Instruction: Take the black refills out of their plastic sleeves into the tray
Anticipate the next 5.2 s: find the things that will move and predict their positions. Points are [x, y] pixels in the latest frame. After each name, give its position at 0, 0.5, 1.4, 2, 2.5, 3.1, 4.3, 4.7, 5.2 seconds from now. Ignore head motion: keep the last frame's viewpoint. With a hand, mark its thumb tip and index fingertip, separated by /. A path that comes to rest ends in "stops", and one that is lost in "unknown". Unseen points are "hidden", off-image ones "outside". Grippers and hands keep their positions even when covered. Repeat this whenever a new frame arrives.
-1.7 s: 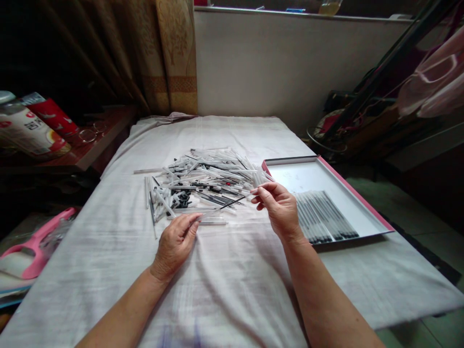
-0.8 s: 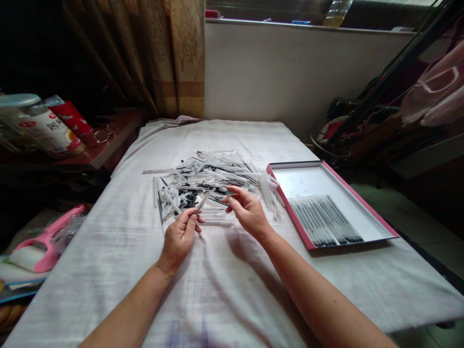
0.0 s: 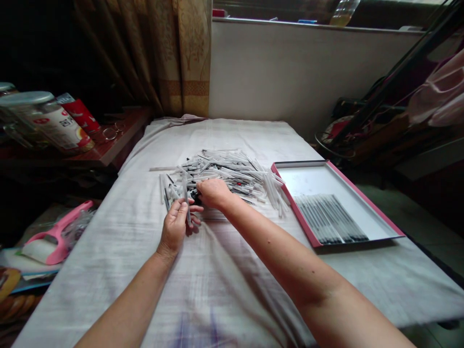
clear plastic pen sleeve: [186, 198] [208, 205] [225, 216] [226, 218] [225, 218] [225, 218] [226, 218] [227, 218] [220, 210]
left hand: [190, 202]/[191, 203] [207, 213]/[208, 210] [217, 225]/[221, 219] [217, 226]/[222, 220] [216, 226]/[221, 220] [216, 226]/[221, 220] [216, 227]/[222, 219] [217, 226]/[220, 218] [206, 209]/[201, 209]
right hand: [200, 195]/[199, 194] [227, 197]/[223, 201] [241, 214]/[235, 211] [241, 212]/[241, 222] [241, 215]/[239, 214] [242, 215]/[240, 218] [241, 215]/[242, 221] [240, 213]/[244, 222] [242, 208]/[244, 218]

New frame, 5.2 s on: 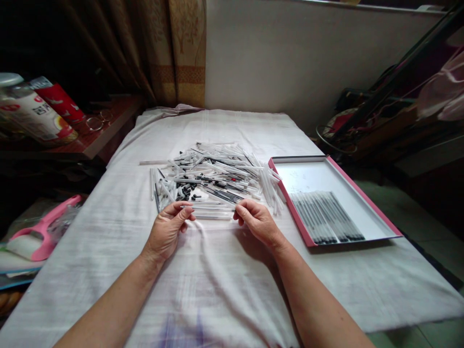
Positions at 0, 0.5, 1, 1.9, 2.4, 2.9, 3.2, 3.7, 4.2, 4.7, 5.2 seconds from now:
clear plastic pen sleeve: [210, 208] [193, 209] [196, 212] [200, 214] [202, 215] [204, 217] [206, 216] [207, 216] [212, 216] [216, 216] [216, 220]
left hand: [194, 208]/[190, 206] [182, 200]/[188, 204] [201, 214]/[206, 212] [202, 220]/[207, 209] [203, 221]/[208, 210] [204, 223]/[211, 212] [204, 224]/[212, 212] [204, 224]/[212, 213] [206, 225]/[214, 214] [207, 227]/[214, 215] [209, 228]/[214, 220]
right hand: [234, 206]/[236, 216] [226, 209]/[222, 214] [223, 210]/[221, 210] [224, 214]/[221, 211] [225, 214]/[224, 212] [235, 213]/[231, 210] [232, 212]/[229, 211] [235, 208]/[230, 197] [225, 212]/[230, 210] [224, 217]/[225, 213] [222, 221]/[221, 227]

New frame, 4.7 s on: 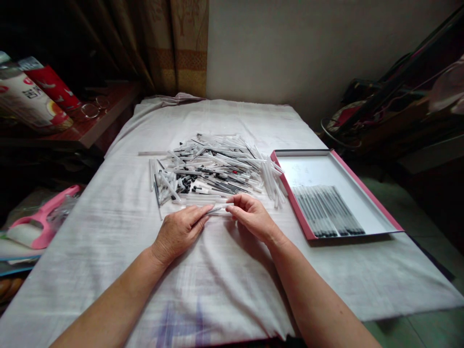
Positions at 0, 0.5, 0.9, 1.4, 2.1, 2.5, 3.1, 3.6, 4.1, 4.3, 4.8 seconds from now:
clear plastic pen sleeve: [216, 208] [216, 211] [217, 211] [220, 205] [383, 191] [364, 207] [362, 213] [362, 213] [362, 213] [362, 213] hidden
left hand: [207, 219]/[214, 207] [209, 219]/[214, 212] [211, 220]/[215, 213] [215, 214]/[219, 206] [212, 213]/[215, 205] [212, 213]/[214, 207] [207, 212]/[213, 206] [185, 198]/[189, 200] stops
right hand: [225, 209]/[225, 205] [222, 213]/[221, 219] [222, 213]/[221, 217] [220, 206]/[222, 203] [351, 162]/[353, 157] [340, 187]/[340, 181] [338, 185]/[338, 177] [246, 178]/[242, 180] [228, 171]/[226, 170] [235, 170]/[235, 171] [238, 170]/[239, 172]

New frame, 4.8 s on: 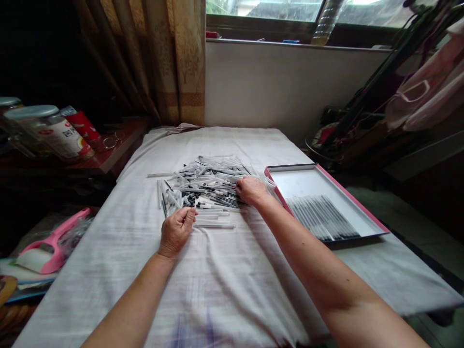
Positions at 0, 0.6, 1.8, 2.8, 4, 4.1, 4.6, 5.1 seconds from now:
clear plastic pen sleeve: [190, 216] [191, 215] [192, 211] [190, 209] [184, 204] [182, 201] [179, 197] [203, 208]
black pen refill: hidden [229, 189] [214, 205] [233, 195] hidden hidden hidden hidden
left hand: [194, 210]/[197, 214] [194, 210]/[198, 215] [199, 213]/[199, 208] [195, 210]/[195, 208] [189, 207]/[189, 206] [189, 206]/[188, 205] [185, 206]/[186, 203] [196, 215]/[200, 211]
right hand: [237, 186]/[238, 187] [234, 187]/[234, 186] [229, 206]/[227, 209] [246, 199]/[239, 198] [218, 199]/[213, 200] [210, 198]/[206, 200] [204, 204]/[203, 205] [230, 202]/[225, 200]

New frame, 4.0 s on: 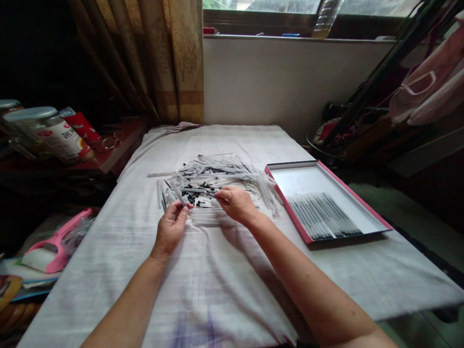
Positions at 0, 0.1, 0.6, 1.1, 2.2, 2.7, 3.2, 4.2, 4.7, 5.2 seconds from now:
clear plastic pen sleeve: [183, 204] [182, 201] [179, 197] [202, 208] [213, 214] [216, 216] [216, 217] [216, 217] stops
left hand: [189, 207]/[188, 205] [188, 206]/[187, 204] [185, 206]/[185, 203] [196, 215]/[199, 211] [203, 220]/[208, 217] [205, 221]/[209, 218] stops
right hand: [218, 198]/[213, 199] [210, 198]/[206, 199] [204, 203]/[203, 205] [229, 201]/[225, 199] [231, 211]/[227, 211] [234, 208]/[236, 224] [234, 213]/[235, 221] stops

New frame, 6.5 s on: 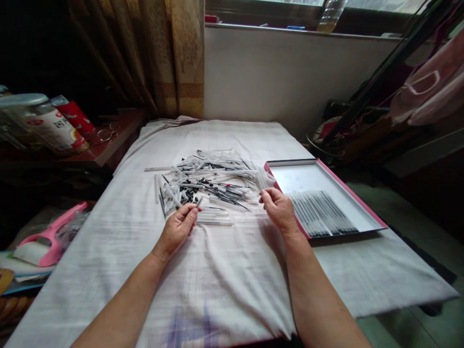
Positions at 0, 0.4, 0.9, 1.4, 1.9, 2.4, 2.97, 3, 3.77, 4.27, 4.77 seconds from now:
clear plastic pen sleeve: [196, 206] [205, 215] [208, 215] [219, 216] [220, 218] [221, 221] [221, 222] [221, 222] [221, 213] [318, 196] [329, 203]
left hand: [200, 209]/[202, 212] [207, 219]/[210, 216] [207, 221]/[211, 214] [211, 225]/[216, 218] [210, 227]/[216, 220] [212, 227]/[217, 221] [213, 229]/[219, 222] [213, 229]/[219, 222] [215, 223]/[220, 215] [210, 221]/[215, 219] [209, 220]/[212, 219]
right hand: [260, 193]/[257, 198] [257, 205]/[254, 201] [252, 198]/[248, 199] [233, 211]/[230, 214] [227, 209]/[224, 218] [227, 211]/[229, 233] [224, 215]/[233, 234] [224, 215]/[233, 234] [224, 210]/[225, 216] [321, 167]/[313, 171] unknown

